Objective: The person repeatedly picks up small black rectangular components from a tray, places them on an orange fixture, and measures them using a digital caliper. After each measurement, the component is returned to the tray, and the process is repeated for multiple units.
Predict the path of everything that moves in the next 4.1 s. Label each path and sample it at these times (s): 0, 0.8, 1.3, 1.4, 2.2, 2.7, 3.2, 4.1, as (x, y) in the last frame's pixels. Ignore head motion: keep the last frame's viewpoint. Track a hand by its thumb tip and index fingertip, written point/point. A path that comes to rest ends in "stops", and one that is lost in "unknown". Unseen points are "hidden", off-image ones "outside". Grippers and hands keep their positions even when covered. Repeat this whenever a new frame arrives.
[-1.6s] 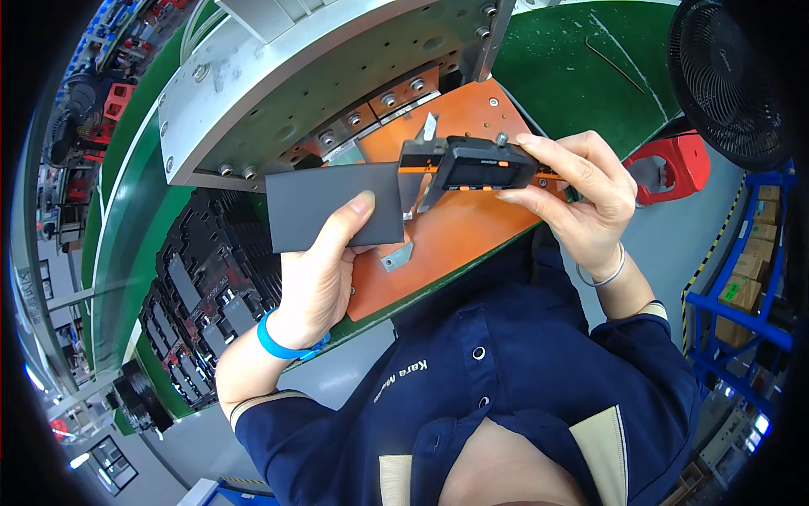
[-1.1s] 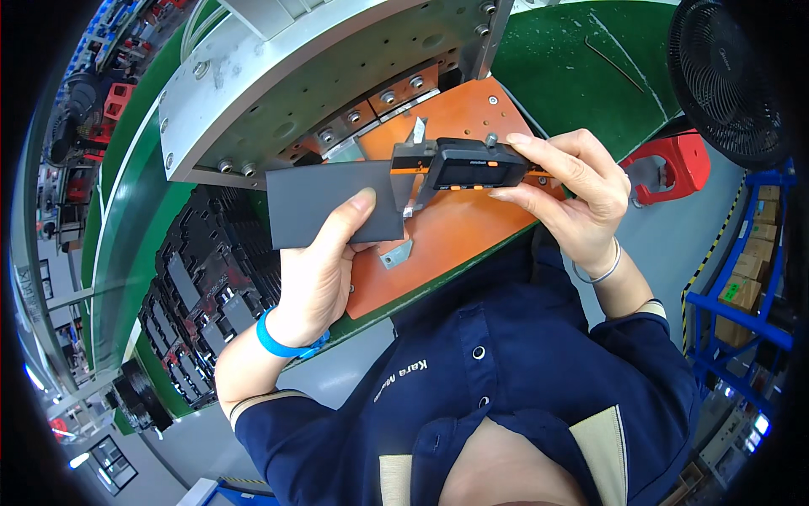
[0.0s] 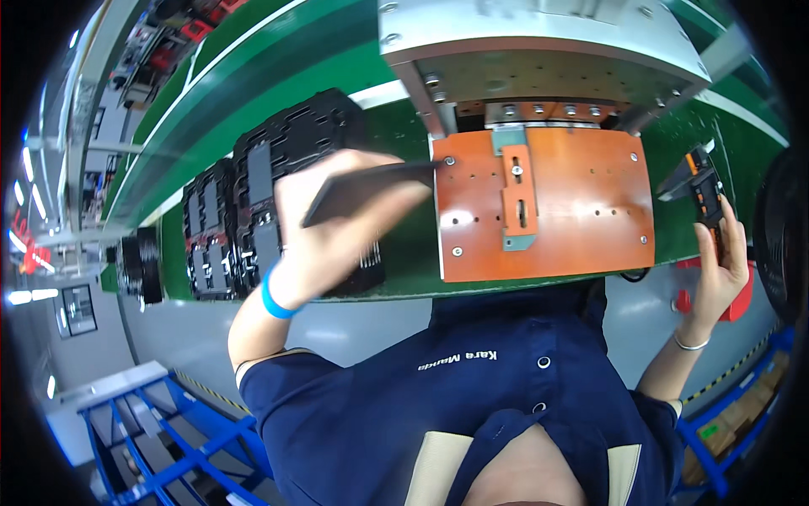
digital caliper: (704, 187) (675, 167) (671, 162) stops
black rectangular battery cell: (367, 190) (258, 172) (255, 178) stops
black rectangular battery cell: (309, 241) (309, 241) (309, 241) (309, 241) (448, 220) (560, 206) (557, 213) (557, 212)
black rectangular battery cell: (267, 247) (265, 256) (264, 261) (263, 256) (260, 261) (321, 134) stops
left hand: (392, 183)/(395, 163) (313, 182)/(311, 143) (271, 255)/(247, 259) (282, 257)/(252, 262) (255, 249)/(248, 251) (312, 127)/(306, 133) (523, 309)/(556, 238) (521, 311)/(559, 245)
right hand: (693, 221)/(716, 191) (675, 179)/(688, 166) (414, 236)/(404, 229) (345, 236)/(341, 233) (370, 247)/(359, 240) (601, 219)/(578, 190) (569, 181)/(557, 160) (575, 184)/(558, 158)

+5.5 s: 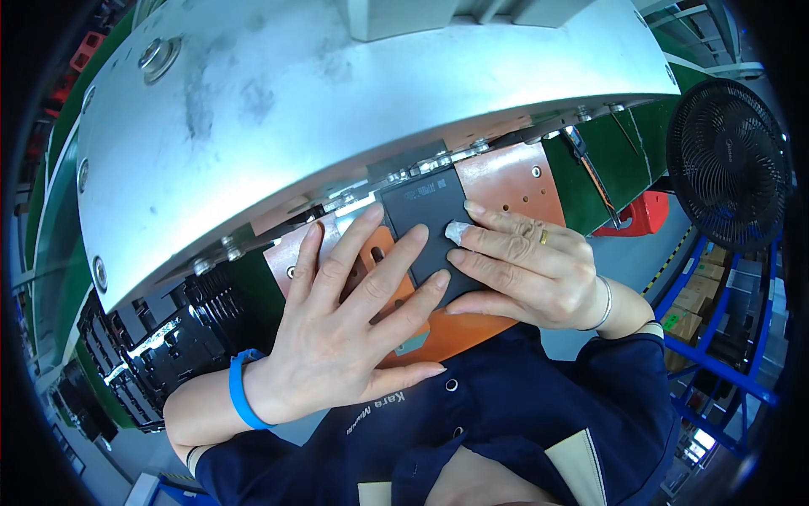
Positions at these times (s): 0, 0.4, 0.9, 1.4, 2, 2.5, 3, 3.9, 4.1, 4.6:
digital caliper: (578, 144) (578, 144) (578, 144) (578, 144) (578, 144) (578, 144) (562, 129) (492, 218) stops
black rectangular battery cell: (432, 234) (431, 233) (431, 232) (431, 231) (451, 247) (426, 352) (345, 288) (332, 287) stops
left hand: (435, 372)/(436, 284) (434, 372)/(434, 288) (429, 364)/(433, 284) (424, 350)/(428, 273) (417, 346)/(430, 306) (406, 357)/(429, 342) (364, 286)/(379, 252) (345, 286)/(363, 239) (341, 284)/(359, 238) (339, 279)/(358, 234)
right hand: (461, 303)/(463, 254) (463, 299)/(464, 253) (460, 300)/(464, 253) (493, 327)/(457, 237) (475, 242)/(483, 178) (529, 309)/(539, 302) (585, 164)/(593, 153) (530, 262)/(562, 218) stops

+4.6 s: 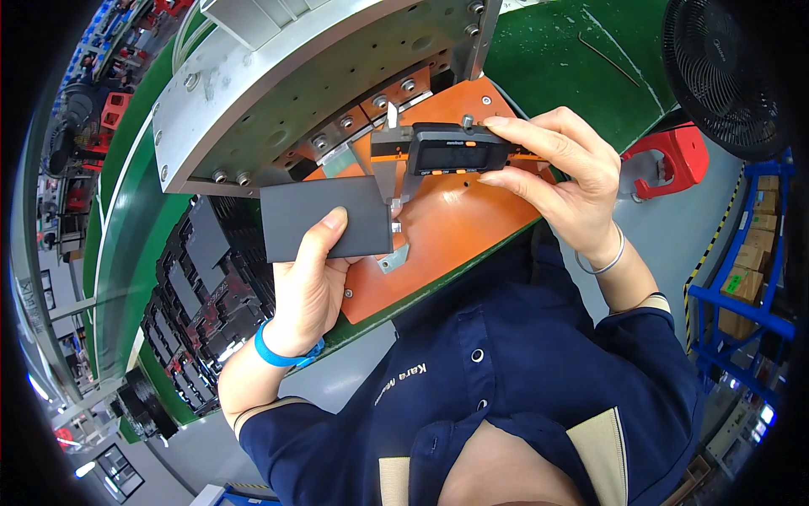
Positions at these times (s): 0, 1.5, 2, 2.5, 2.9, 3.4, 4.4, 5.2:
digital caliper: (451, 149) (453, 150) (453, 150) (453, 167) (452, 170) (453, 171) (413, 166) (457, 158)
black rectangular battery cell: (326, 219) (323, 218) (324, 218) (324, 218) (323, 217) (324, 217) (329, 244) (313, 225)
left hand: (327, 209)/(349, 184) (326, 210)/(347, 184) (327, 209)/(351, 184) (321, 208)/(340, 187) (324, 206)/(341, 187) (325, 205)/(338, 186) (334, 238)/(343, 205) (310, 214)/(339, 191)
right hand: (489, 173)/(490, 120) (485, 175)/(487, 124) (485, 177)/(489, 122) (486, 191)/(489, 136) (485, 192)/(488, 138) (493, 192)/(494, 141) (426, 265)/(433, 246) (493, 197)/(504, 134)

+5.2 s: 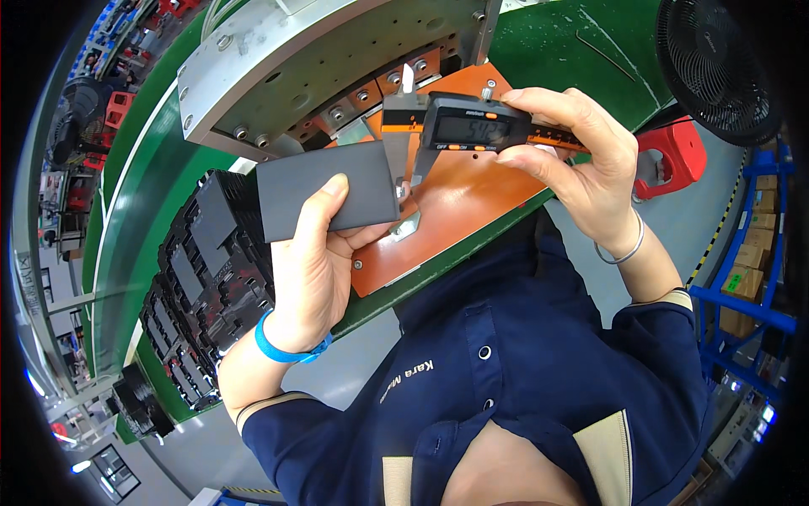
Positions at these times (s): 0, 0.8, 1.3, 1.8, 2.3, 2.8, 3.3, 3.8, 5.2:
digital caliper: (468, 125) (461, 133) (466, 134) (461, 135) (459, 142) (457, 148) (463, 149) (591, 47) hidden
black rectangular battery cell: (327, 191) (328, 188) (333, 185) (332, 184) (334, 183) (338, 184) (340, 184) (206, 317) (223, 339)
left hand: (325, 177)/(353, 161) (327, 172)/(352, 157) (335, 172)/(357, 157) (333, 171)/(356, 157) (332, 169)/(356, 159) (334, 169)/(361, 163) (343, 173)/(361, 160) (200, 314)/(200, 321) (238, 343)/(215, 317)
right hand: (503, 162)/(511, 101) (496, 163)/(504, 104) (501, 161)/(508, 103) (498, 162)/(503, 103) (498, 164)/(502, 106) (496, 169)/(503, 114) (502, 175)/(509, 113) (608, 77)/(609, 58) (229, 203)/(211, 206)

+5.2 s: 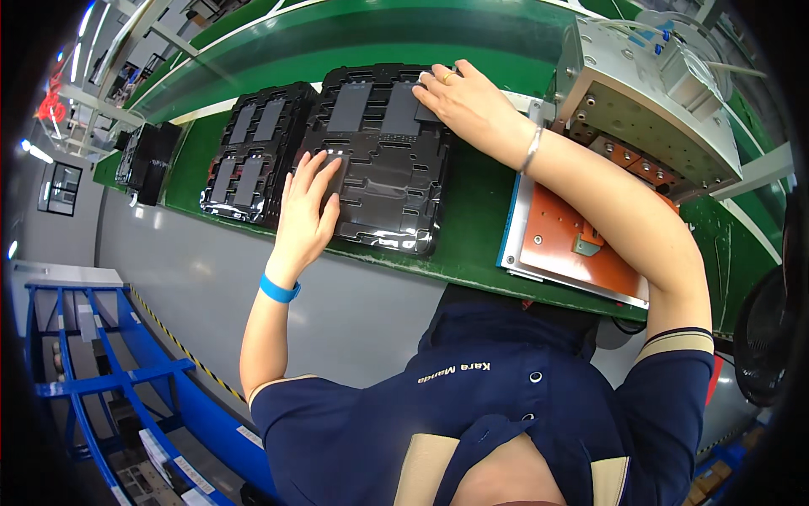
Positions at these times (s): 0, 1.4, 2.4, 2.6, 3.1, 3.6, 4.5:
black rectangular battery cell: (430, 102) (617, 231) stops
left hand: (331, 197)/(337, 160) (554, 296)/(609, 260) (560, 316)/(605, 272) (561, 315)/(606, 271) unknown
right hand: (448, 104)/(430, 90) (629, 238)/(631, 216) (626, 219)/(631, 204) (630, 217)/(635, 200) (632, 219)/(635, 196) (628, 224)/(623, 195) (605, 285)/(621, 243)

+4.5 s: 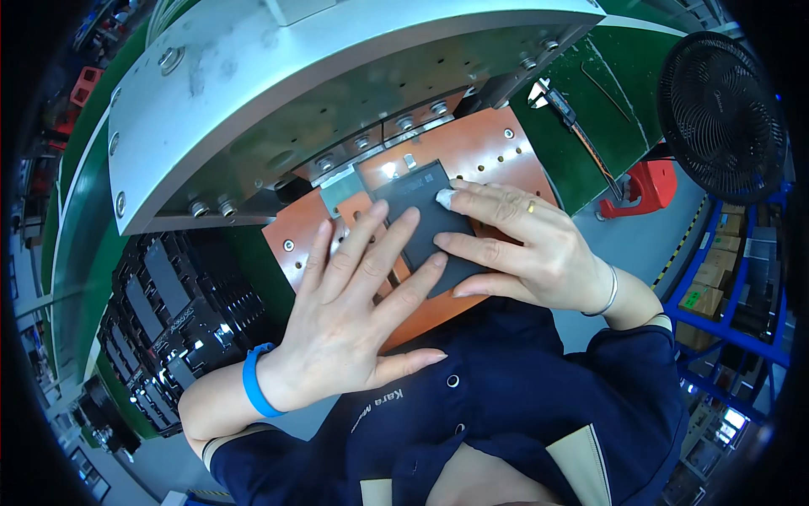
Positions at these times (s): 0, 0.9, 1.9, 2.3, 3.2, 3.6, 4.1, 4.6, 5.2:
digital caliper: (560, 106) (560, 106) (560, 106) (560, 106) (560, 107) (586, 103) (488, 191) (479, 193) (485, 223)
black rectangular battery cell: (430, 228) (418, 206) (417, 202) (422, 204) (336, 256) (322, 251) stops
left hand: (440, 357)/(435, 262) (437, 349)/(426, 258) (428, 331)/(427, 250) (425, 336)/(431, 277) (345, 240)/(360, 229) (332, 237)/(356, 210) (334, 243)/(356, 216) (335, 247)/(352, 218) (325, 241)/(336, 213)
right hand: (466, 289)/(451, 233) (460, 270)/(446, 220) (476, 272)/(441, 203) (447, 190)/(446, 142) (582, 139)/(587, 118) (593, 142)/(602, 118) (513, 218)/(527, 158) (502, 220)/(518, 161) (508, 242)/(526, 186)

